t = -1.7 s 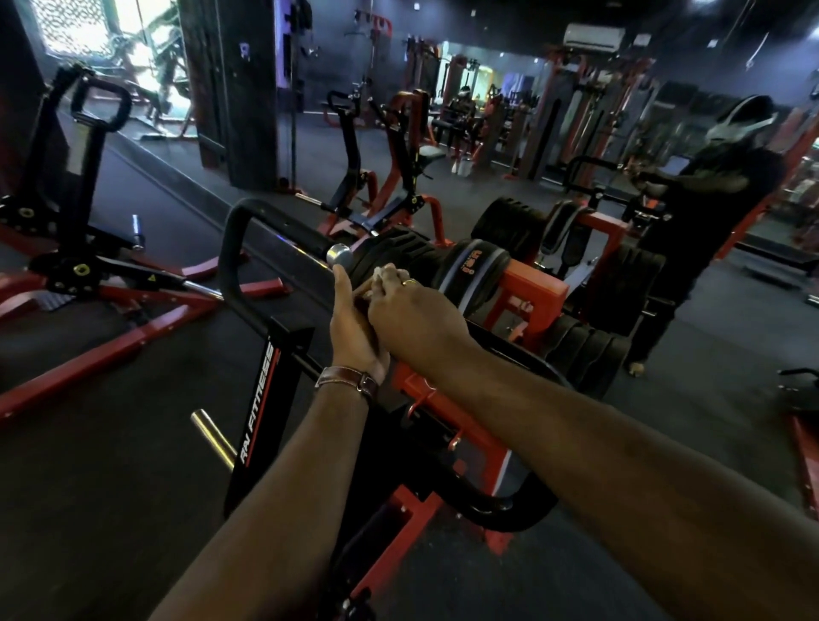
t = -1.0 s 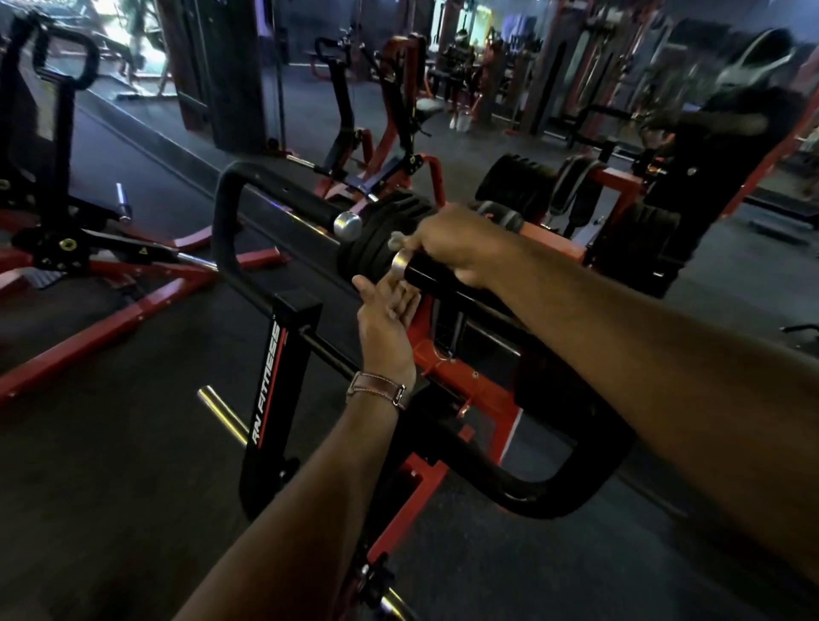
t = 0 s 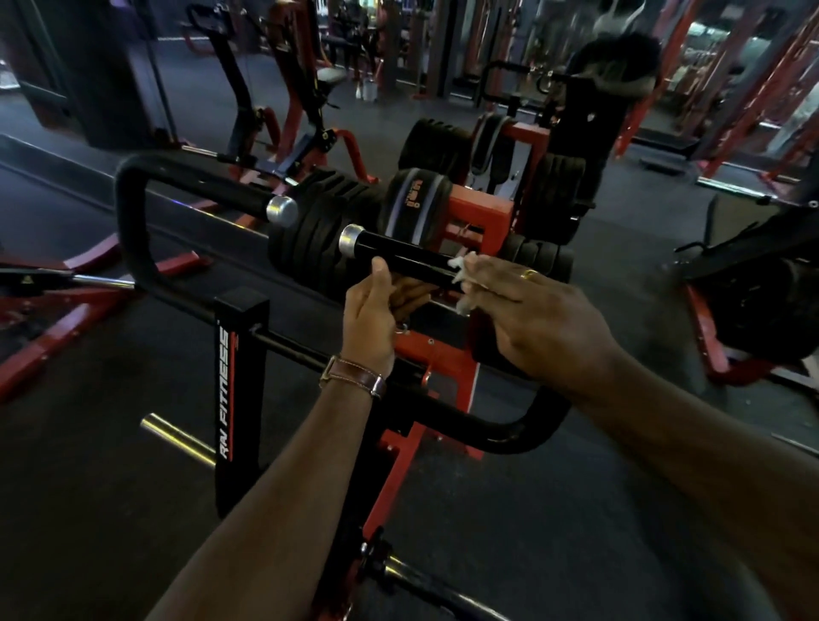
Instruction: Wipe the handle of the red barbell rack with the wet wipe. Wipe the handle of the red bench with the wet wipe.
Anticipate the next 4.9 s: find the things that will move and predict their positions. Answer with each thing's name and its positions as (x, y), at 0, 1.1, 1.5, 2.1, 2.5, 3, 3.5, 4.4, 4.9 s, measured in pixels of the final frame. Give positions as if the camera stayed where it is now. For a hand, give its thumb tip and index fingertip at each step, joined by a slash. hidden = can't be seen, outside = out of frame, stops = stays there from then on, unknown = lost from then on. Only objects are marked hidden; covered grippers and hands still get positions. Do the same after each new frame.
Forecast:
white wet wipe: (462, 282) outside hidden hidden hidden hidden hidden outside outside
left hand: (384, 262)/(422, 273) outside unknown
right hand: (496, 304)/(472, 285) outside unknown

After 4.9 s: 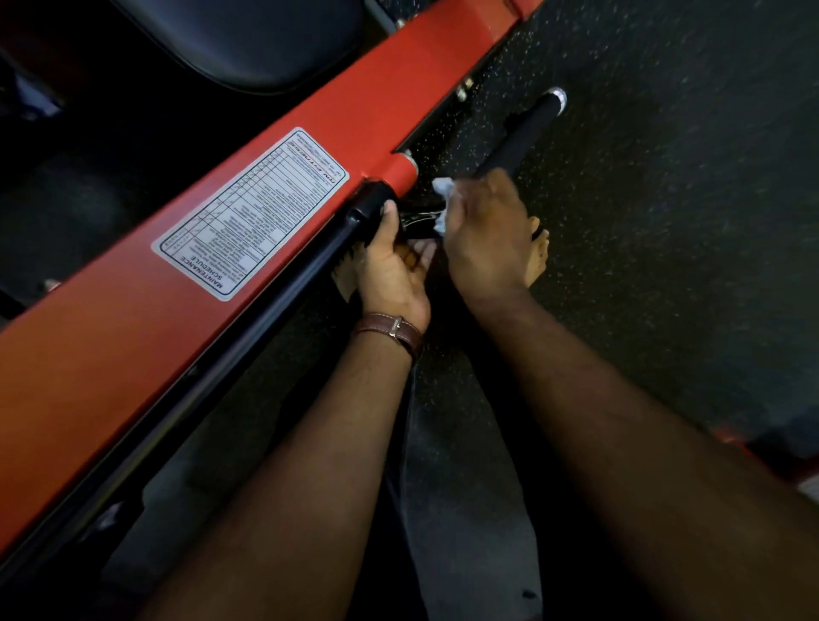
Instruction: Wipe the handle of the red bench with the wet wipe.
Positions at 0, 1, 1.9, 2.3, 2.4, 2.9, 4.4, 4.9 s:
white wet wipe: (443, 202) (423, 243) (448, 187) (440, 199) (443, 197) (466, 181) (498, 141) (534, 145)
left hand: (397, 206)/(422, 212) (389, 212)/(420, 218) (411, 251)/(415, 231) (384, 231)/(439, 208) (392, 230)/(447, 207) (427, 243)/(439, 238) (454, 226)/(440, 216) (453, 223)/(437, 223)
right hand: (451, 193)/(447, 191) (415, 256)/(415, 239) (463, 198)/(447, 190) (461, 202)/(436, 198) (468, 194)/(443, 189) (475, 199)/(453, 184) (506, 141)/(495, 138) (518, 172)/(512, 167)

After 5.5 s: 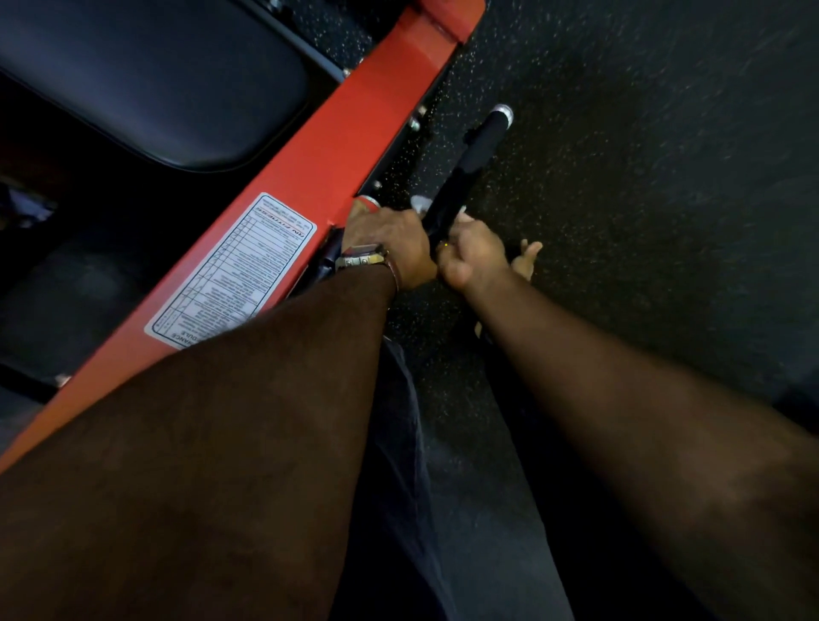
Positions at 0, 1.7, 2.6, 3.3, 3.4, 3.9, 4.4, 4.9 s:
white wet wipe: (422, 205) (480, 184) (457, 191) (467, 138) (459, 151) (450, 161) (463, 153) (488, 144)
left hand: (427, 256)/(410, 249) (434, 250)/(425, 243) (441, 240)/(426, 232) (454, 241)/(424, 240) (453, 240)/(440, 251) (452, 223)/(431, 214) (451, 223)/(426, 209) (459, 221)/(436, 215)
right hand: (450, 227)/(439, 210) (474, 193)/(464, 195) (454, 201)/(453, 201) (476, 137)/(463, 134) (471, 155)/(456, 151) (459, 149)/(460, 151) (480, 155)/(473, 150) (500, 152)/(511, 136)

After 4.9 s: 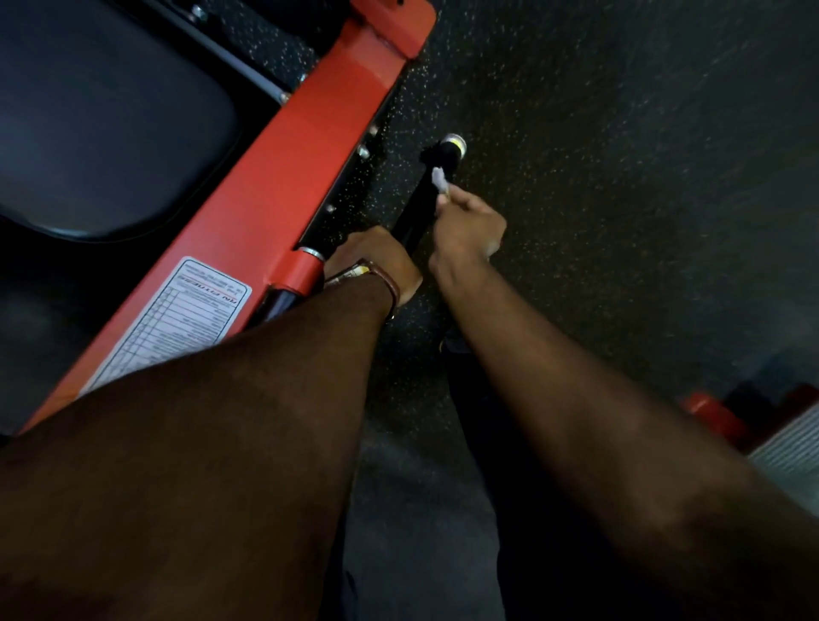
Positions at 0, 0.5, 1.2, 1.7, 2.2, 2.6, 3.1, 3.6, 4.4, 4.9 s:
white wet wipe: (440, 181) (457, 170) (430, 148) (432, 141) (455, 133) (465, 151) (446, 174) (403, 201) (455, 181) (407, 206)
left hand: (410, 270)/(387, 259) (406, 267)/(388, 255) (408, 263)/(386, 248) (411, 263)/(385, 247) (410, 262)/(388, 245) (411, 260)/(393, 247) (415, 264)/(398, 253) (415, 272)/(397, 279) (398, 292)/(372, 264) (399, 291)/(377, 274)
right hand: (452, 189)/(464, 171) (447, 185)/(449, 172) (441, 144)/(439, 149) (442, 131)/(443, 133) (465, 151)/(456, 149) (455, 152)/(459, 165) (440, 191)/(437, 191) (426, 235)/(417, 225) (446, 186)/(440, 198) (433, 212)/(427, 224)

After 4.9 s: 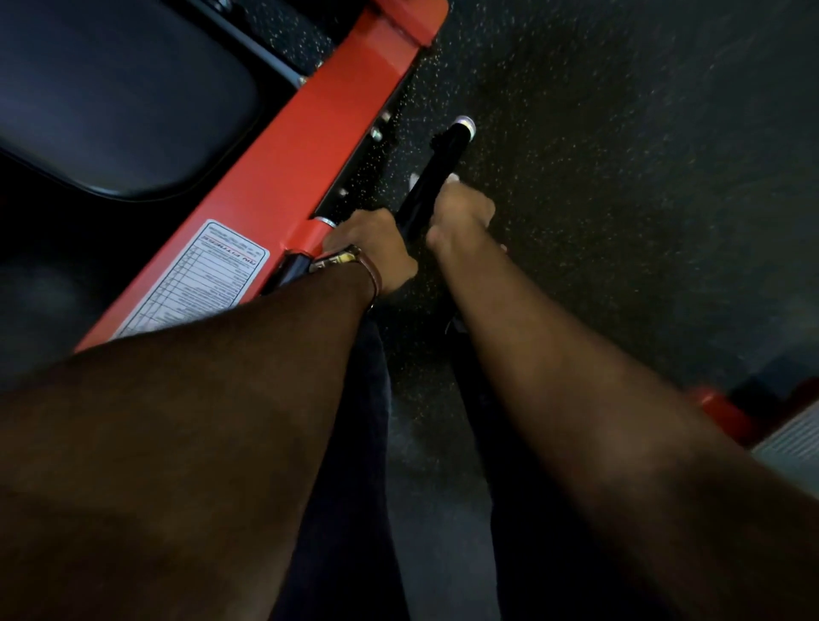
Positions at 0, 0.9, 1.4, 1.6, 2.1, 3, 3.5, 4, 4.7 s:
white wet wipe: (417, 182) (443, 151) (430, 162) (440, 142) (473, 134) (601, 35) hidden hidden hidden
left hand: (408, 259)/(387, 244) (409, 261)/(386, 242) (412, 259)/(387, 245) (408, 258)/(384, 243) (408, 260)/(383, 235) (628, 63)/(611, 7) unknown
right hand: (443, 187)/(436, 200) (448, 152)/(449, 162) (426, 171)/(427, 161) (440, 140)/(443, 146) (460, 139)/(450, 153) outside/(606, 18) unknown

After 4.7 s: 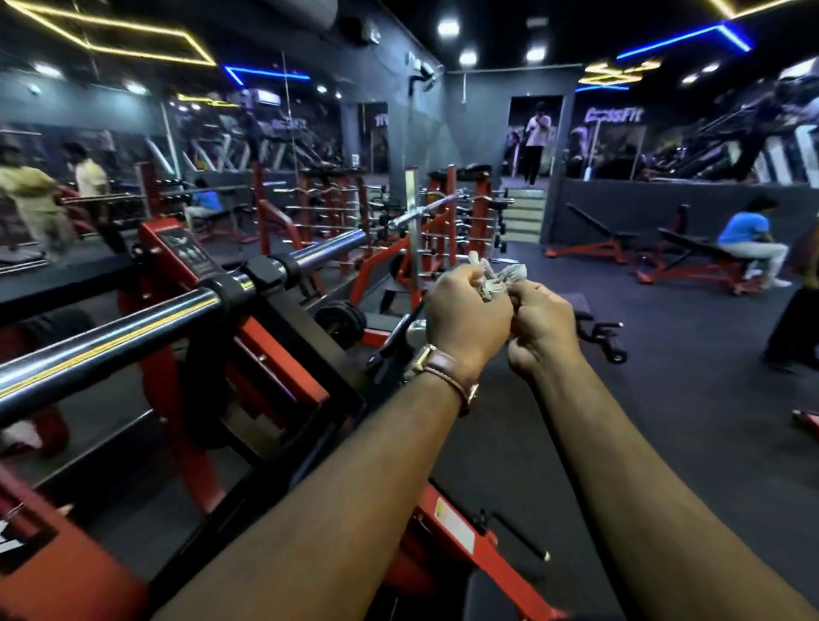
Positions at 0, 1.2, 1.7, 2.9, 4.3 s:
white wet wipe: (496, 278) (445, 311) (418, 351) (426, 304) (435, 297)
left hand: (492, 292)/(493, 291) (419, 319)/(415, 327) (418, 320)/(411, 322) (408, 324)/(408, 318) (413, 302)/(426, 320)
right hand: (501, 295)/(502, 286) (442, 324)/(446, 335) (415, 349)/(425, 333) (432, 296)/(420, 301) (447, 303)/(435, 287)

